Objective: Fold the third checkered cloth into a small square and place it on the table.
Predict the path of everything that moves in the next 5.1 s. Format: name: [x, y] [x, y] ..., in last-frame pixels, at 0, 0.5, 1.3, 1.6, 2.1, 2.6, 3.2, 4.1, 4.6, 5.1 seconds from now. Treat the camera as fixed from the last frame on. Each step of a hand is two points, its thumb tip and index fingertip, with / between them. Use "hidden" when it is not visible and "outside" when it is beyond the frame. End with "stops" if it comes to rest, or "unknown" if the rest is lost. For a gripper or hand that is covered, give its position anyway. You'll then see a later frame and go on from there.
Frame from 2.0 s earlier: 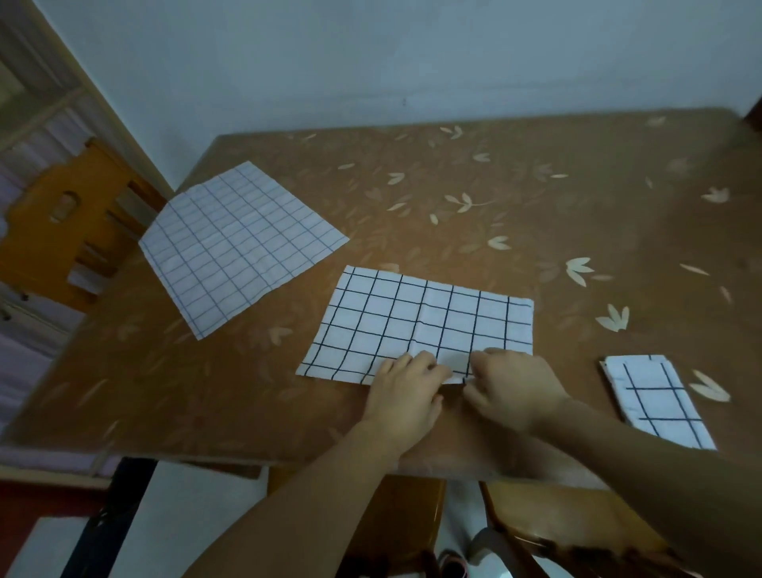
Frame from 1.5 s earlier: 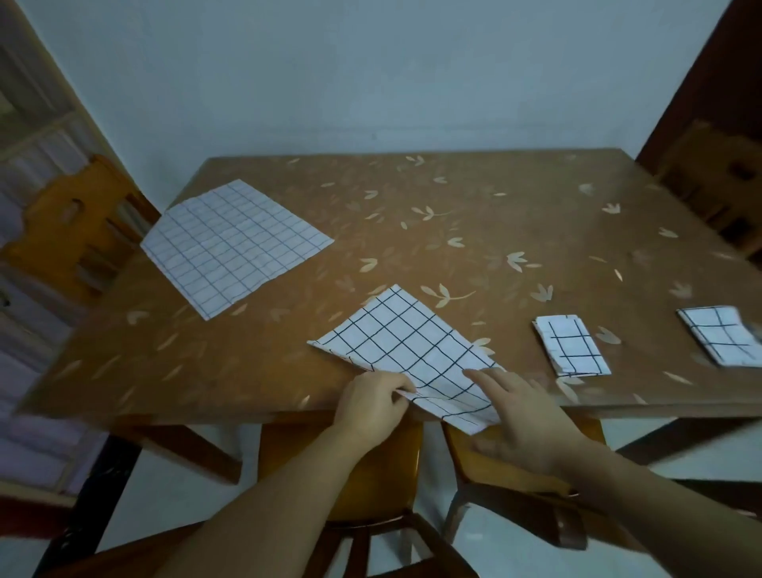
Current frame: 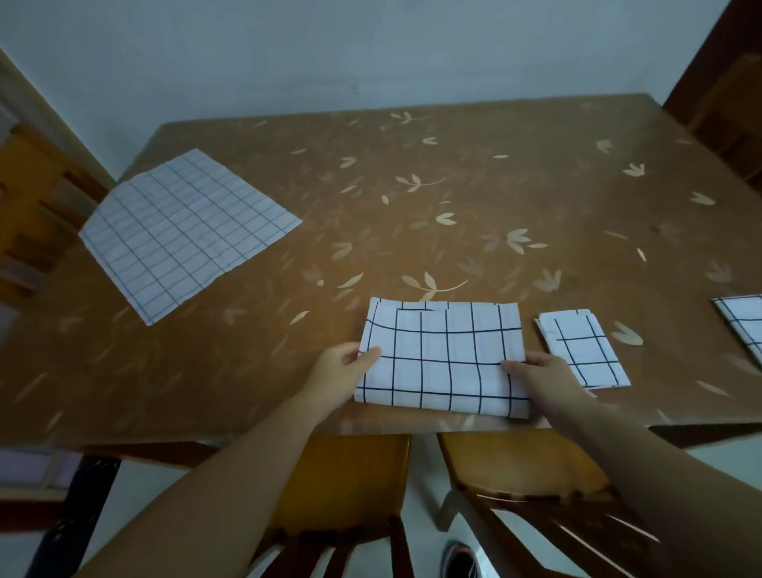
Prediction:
white checkered cloth: [443, 358] [442, 343] [437, 348] [437, 348] [437, 348] [439, 349] [435, 331] [365, 344] [387, 366] [386, 376]
left hand: [377, 349]/[372, 357] [371, 348]/[369, 352] [379, 372]/[379, 348] [380, 374]/[379, 349] [380, 375]/[379, 350] [389, 376]/[415, 354] [446, 370]/[448, 362] [334, 379]/[342, 381] [324, 372]/[325, 380] [327, 368]/[319, 399]
right hand: [502, 362]/[499, 357] [495, 338]/[490, 337] [496, 344]/[511, 323] [383, 397]/[396, 407] [500, 391]/[519, 416] [496, 410]/[495, 390] [466, 382]/[474, 378] [430, 408]/[414, 364] [427, 375]/[420, 371] [435, 381]/[429, 386]

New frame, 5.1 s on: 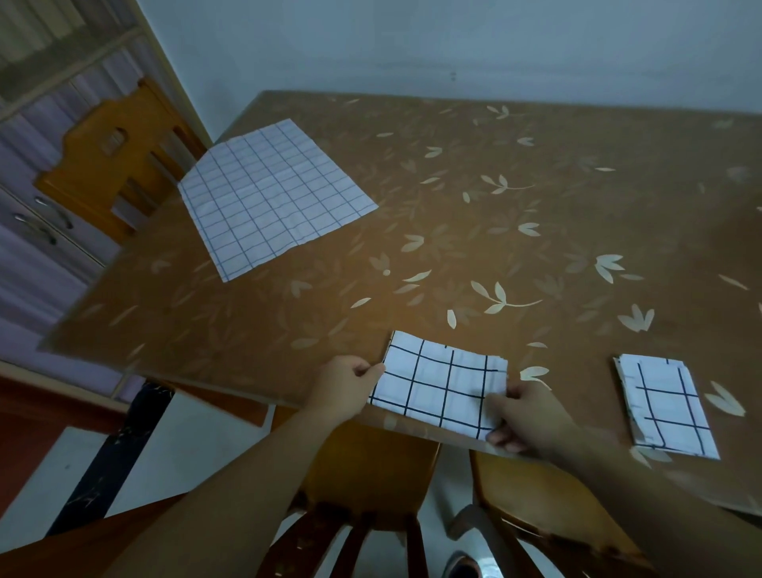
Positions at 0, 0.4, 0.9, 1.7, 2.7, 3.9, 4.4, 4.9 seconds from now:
white checkered cloth: [441, 384] [438, 384] [454, 358] [453, 357] [451, 359] [475, 350] [472, 380] [482, 378]
left hand: [381, 361]/[368, 389] [382, 364]/[362, 390] [397, 371]/[383, 397] [401, 375]/[406, 342] [413, 388]/[438, 369] [449, 340]/[454, 342] [443, 375]/[433, 373] [435, 363]/[447, 355]
right hand: [491, 401]/[482, 404] [483, 386]/[486, 401] [500, 352]/[507, 374] [413, 389]/[429, 400] [475, 414]/[476, 395] [501, 342]/[490, 355] [506, 372]/[507, 380] [517, 373]/[506, 368]

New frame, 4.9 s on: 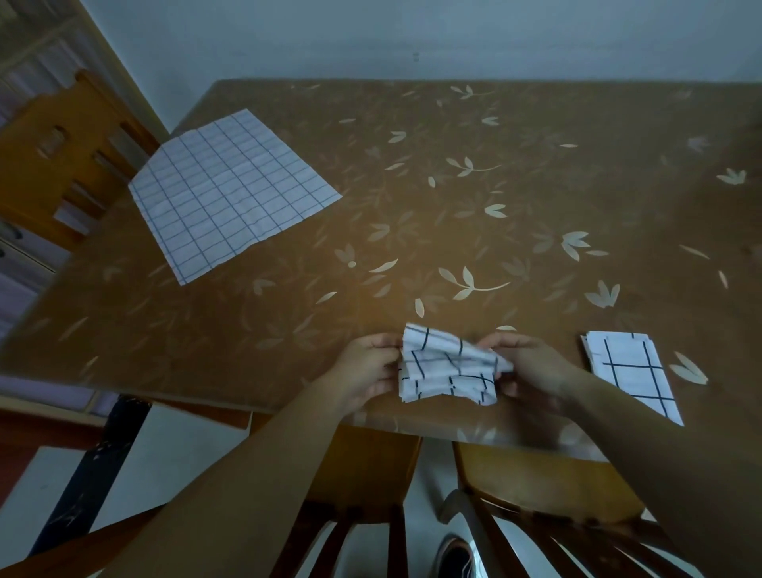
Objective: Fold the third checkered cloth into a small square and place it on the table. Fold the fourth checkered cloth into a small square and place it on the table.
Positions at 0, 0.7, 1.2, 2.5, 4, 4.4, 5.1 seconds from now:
white checkered cloth: [450, 366] [446, 369] [446, 369] [441, 380] [390, 362] stops
left hand: [402, 354]/[414, 345] [434, 385]/[433, 341] [433, 386]/[420, 332] [434, 353]/[432, 355] [303, 413]/[302, 376] [87, 476]/[109, 407] outside
right hand: [486, 358]/[473, 355] [459, 367]/[455, 337] [456, 382]/[466, 334] [467, 365]/[456, 360] [400, 397]/[425, 363] [239, 469]/[273, 402] outside

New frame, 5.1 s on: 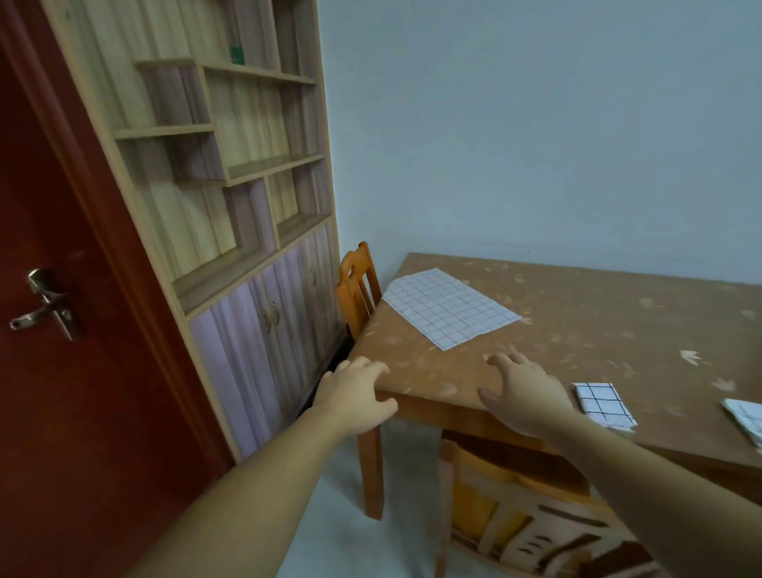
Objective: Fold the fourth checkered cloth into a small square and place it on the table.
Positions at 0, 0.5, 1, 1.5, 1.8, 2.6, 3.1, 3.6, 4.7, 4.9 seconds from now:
white checkered cloth: [446, 306] [446, 306] [446, 306] [446, 306] [446, 306] [436, 307] [440, 301] [428, 288] [430, 310] [429, 314]
left hand: [397, 396]/[389, 366] [357, 333]/[359, 313] [382, 274]/[385, 262] [401, 266]/[408, 260] [414, 281]/[420, 276] [425, 310]/[427, 295] [425, 316]/[444, 296] [424, 290]/[429, 292] [421, 306]/[415, 309] [409, 304]/[403, 306]
right hand: [474, 382]/[485, 355] [403, 333]/[425, 319] [416, 276]/[436, 271] [428, 271]/[450, 270] [437, 292]/[458, 294] [441, 311]/[446, 312] [460, 306]/[456, 312] [437, 289]/[446, 300] [435, 312]/[442, 311] [425, 311]/[438, 315]

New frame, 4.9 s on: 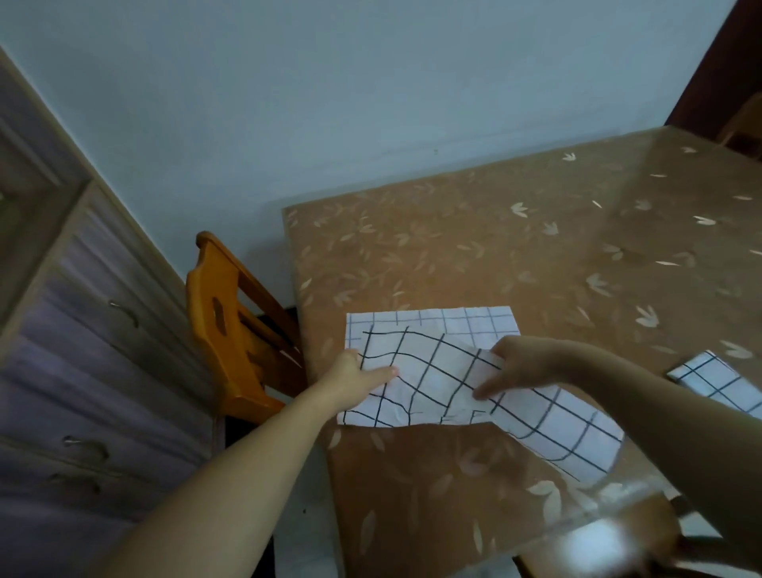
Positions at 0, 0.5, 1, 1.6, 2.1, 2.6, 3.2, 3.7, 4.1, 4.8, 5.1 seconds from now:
white checkered cloth: [452, 375] [434, 365] [432, 372] [440, 372] stops
left hand: [401, 370]/[377, 364] [373, 354]/[363, 344] [377, 375]/[368, 380] [369, 391]/[368, 387] [362, 401]/[343, 375] [415, 415]/[420, 390] [420, 417]/[420, 385] [419, 418]/[424, 386] [444, 407]/[442, 380] [361, 424]/[359, 391] [418, 436]/[427, 413]
right hand: [470, 397]/[487, 385] [490, 347]/[527, 317] [484, 401]/[501, 377] [453, 410]/[461, 372] [452, 408]/[463, 368] [450, 407]/[461, 368] [448, 417]/[459, 421] [533, 411]/[546, 419] [459, 438]/[464, 432] [451, 418]/[460, 421] [452, 431]/[457, 421]

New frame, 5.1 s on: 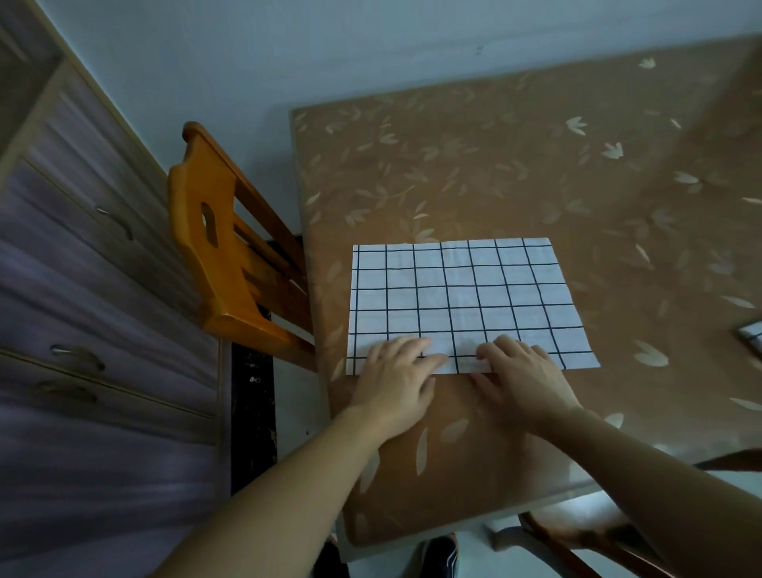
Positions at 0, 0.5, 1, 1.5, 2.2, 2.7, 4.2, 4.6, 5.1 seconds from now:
white checkered cloth: [463, 306] [458, 309] [461, 307] [486, 298] [474, 310] [476, 309] [480, 330] [481, 324] [482, 323]
left hand: [434, 376]/[446, 352] [507, 370]/[505, 356] [520, 372]/[510, 344] [541, 353]/[555, 344] [422, 353]/[452, 329] [426, 330]/[415, 341] [406, 320]/[407, 319] [409, 333]/[399, 294] [410, 323]/[399, 288]
right hand: [473, 374]/[479, 363] [587, 363]/[587, 364] [572, 352]/[570, 364] [604, 348]/[578, 383] [554, 400]/[564, 402] [538, 359]/[539, 369] [546, 339]/[541, 342] [545, 330]/[541, 328] [547, 322]/[544, 328]

